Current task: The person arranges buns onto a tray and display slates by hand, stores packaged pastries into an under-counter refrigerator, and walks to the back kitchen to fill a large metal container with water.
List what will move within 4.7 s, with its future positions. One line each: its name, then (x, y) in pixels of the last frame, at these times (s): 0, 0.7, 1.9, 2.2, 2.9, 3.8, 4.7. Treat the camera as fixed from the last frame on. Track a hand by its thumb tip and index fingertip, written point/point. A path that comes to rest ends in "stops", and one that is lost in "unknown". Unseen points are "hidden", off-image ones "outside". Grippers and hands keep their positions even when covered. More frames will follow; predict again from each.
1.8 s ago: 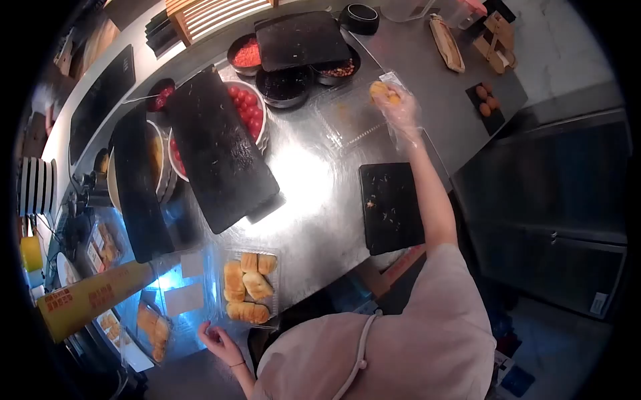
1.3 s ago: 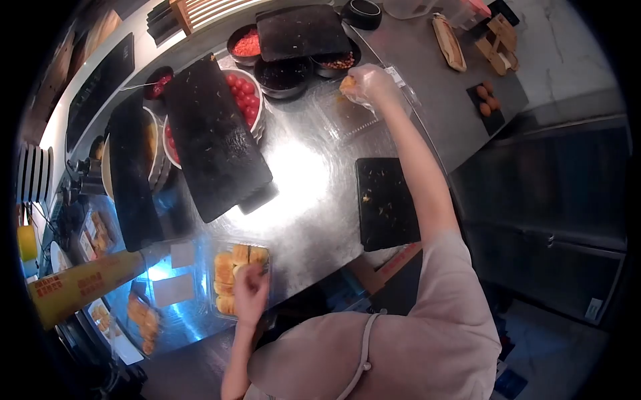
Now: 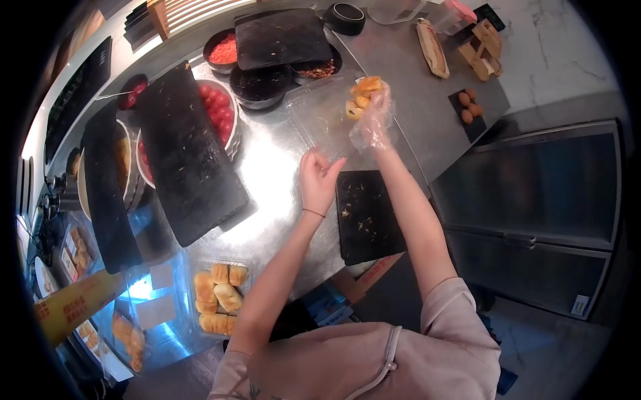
bunch of golden bun pieces: (364, 96) (346, 112) (370, 191) (372, 203) stops
clear plastic clamshell box with small label: (329, 116) (338, 128) (316, 144) stops
pale golden two-segment bun: (228, 297) (228, 297) (228, 297) (228, 297) (227, 297) (149, 379) (107, 364)
left hand: (342, 160)/(327, 166) (345, 179)/(326, 180) (302, 201)/(286, 196) (278, 294)/(274, 285) (171, 373)/(171, 371) (144, 387)/(145, 386) (133, 399)/(134, 398)
right hand: (378, 90)/(374, 82) (358, 109)/(362, 93) (367, 195)/(388, 175) (391, 196)/(410, 186) (233, 304)/(213, 287) outside/(136, 361) (110, 371)/(104, 360)

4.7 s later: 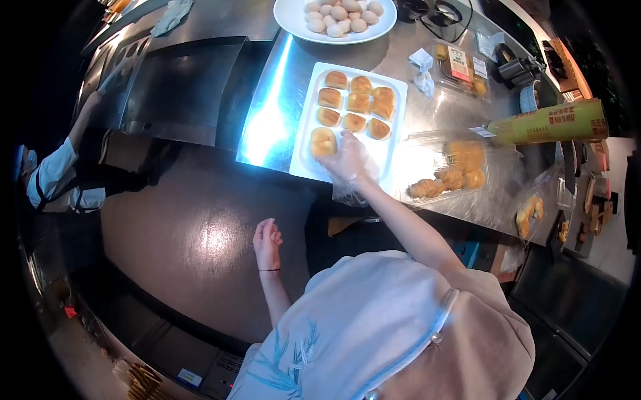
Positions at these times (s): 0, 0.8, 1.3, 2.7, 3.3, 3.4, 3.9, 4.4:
small golden bun: hidden hidden hidden hidden hidden (535, 212) (571, 219) (330, 178)
left hand: (271, 219)/(272, 219) (272, 202)/(274, 203) (354, 194)/(356, 194) (490, 220)/(488, 216) (486, 221)/(485, 218) (482, 222)/(481, 218) (430, 220)/(430, 215) (301, 240)/(302, 234)
right hand: (321, 152)/(341, 133) (311, 150)/(336, 133) (451, 197)/(455, 192) (536, 201)/(541, 198) (537, 202)/(535, 202) (531, 209)/(532, 204) (569, 219)/(569, 211) (330, 185)/(334, 166)

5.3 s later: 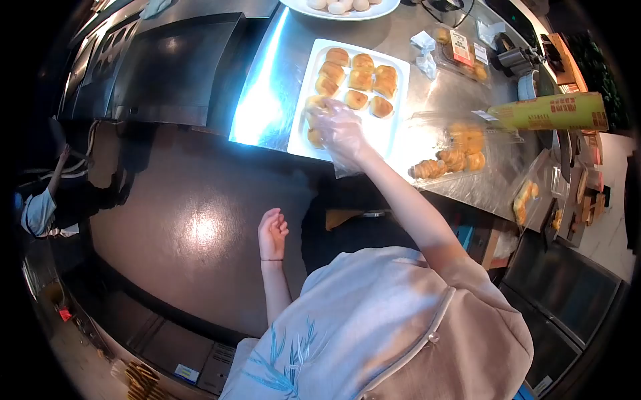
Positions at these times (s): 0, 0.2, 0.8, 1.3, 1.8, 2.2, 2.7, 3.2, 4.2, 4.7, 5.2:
left hand: (276, 213)/(278, 208) (274, 212)/(276, 206) (277, 209)/(280, 203) (278, 204)/(280, 200) (279, 204)/(281, 199) (277, 207)/(279, 201) (274, 199)/(275, 194) (294, 194)/(296, 192) (406, 211)/(405, 211) (418, 210)/(416, 210) (420, 215)/(417, 213)
right hand: (321, 122)/(320, 106) (326, 88)/(340, 70) (309, 121)/(304, 104) (313, 120)/(320, 94) (312, 138)/(326, 113) (317, 135)/(331, 121) (330, 95)/(330, 91) (398, 166)/(390, 157) (529, 205)/(534, 203) (536, 190)/(535, 192) (549, 186)/(547, 188)

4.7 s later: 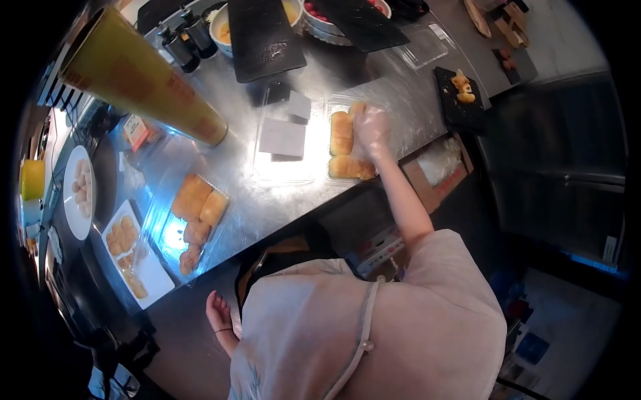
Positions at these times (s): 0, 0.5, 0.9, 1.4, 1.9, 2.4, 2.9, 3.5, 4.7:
golden two-segment bun: (213, 208) (213, 208) (211, 212) (218, 205) (220, 202) (194, 244) (144, 281) (143, 273) (143, 273)
left hand: (212, 293)/(215, 290) (218, 294)/(219, 291) (201, 301)/(201, 296) (181, 317)/(181, 313) (177, 317)/(177, 313) (178, 311)/(179, 306) (175, 320)/(174, 316) (178, 317)/(180, 311) (205, 304)/(205, 301)
right hand: (358, 113)/(365, 112) (354, 98)/(364, 97) (209, 224)/(213, 212) (210, 220)/(217, 206) (212, 209)/(214, 200) (187, 266)/(187, 244) (143, 284)/(135, 280) (176, 285)/(167, 280) (363, 102)/(361, 105)

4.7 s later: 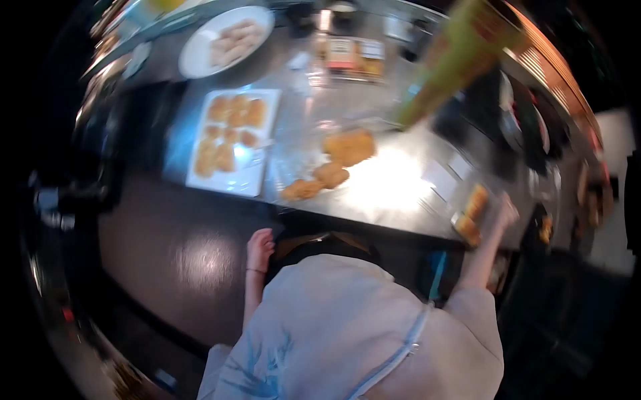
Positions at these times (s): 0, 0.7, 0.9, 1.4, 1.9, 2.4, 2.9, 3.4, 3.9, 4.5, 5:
long golden bun: (476, 202) (476, 202) (476, 202) (476, 202) (476, 202) (476, 202) (468, 202) (477, 196) (439, 196) (261, 167) (273, 160)
left hand: (267, 231)/(268, 228) (226, 229)/(227, 226) (218, 228)/(219, 226) (217, 219)/(218, 217) (232, 218)/(234, 216) (251, 208)/(253, 208) (259, 219)/(260, 219) (254, 223)/(255, 222) (245, 219)/(247, 218) (195, 224)/(197, 223) (193, 223)/(195, 222)
right hand: (505, 192)/(501, 193) (216, 186)/(213, 171) (216, 181)/(213, 168) (223, 165)/(228, 157) (279, 202)/(273, 190) (474, 213)/(491, 200) (466, 210)/(475, 176) (471, 205)/(481, 176) (408, 213)/(423, 168) (226, 185)/(233, 152) (231, 175)/(236, 139)

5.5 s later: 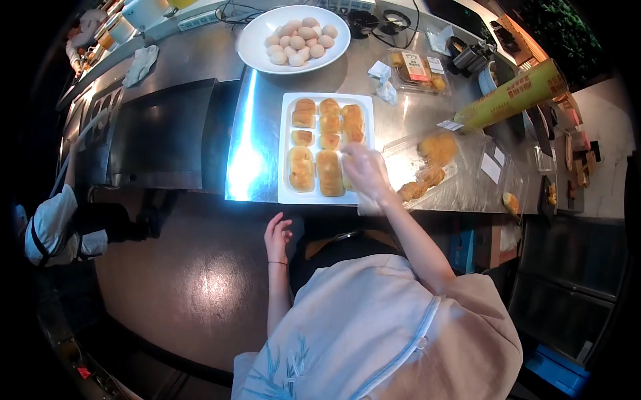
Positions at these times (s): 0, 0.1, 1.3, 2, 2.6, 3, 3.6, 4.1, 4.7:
long golden bun: (349, 175) (255, 182) stops
white rectangular tray: (327, 147) (327, 147) (313, 174) (266, 154) (260, 137) (285, 118) (300, 113) (298, 82) (329, 5)
left hand: (282, 220)/(283, 212) (284, 214)/(288, 209) (280, 230)/(277, 211) (243, 246)/(234, 222) (201, 227)/(214, 200) (259, 223)/(271, 220) (280, 253)/(285, 254) (287, 241)/(289, 242) (276, 259)/(278, 260)
right hand: (344, 158)/(345, 153) (356, 169)/(356, 169) (360, 203)/(365, 199) (327, 208)/(325, 189) (317, 194)/(318, 182) (328, 171)/(326, 157) (342, 159)/(342, 148) (338, 125)/(337, 125) (357, 43)/(350, 42)

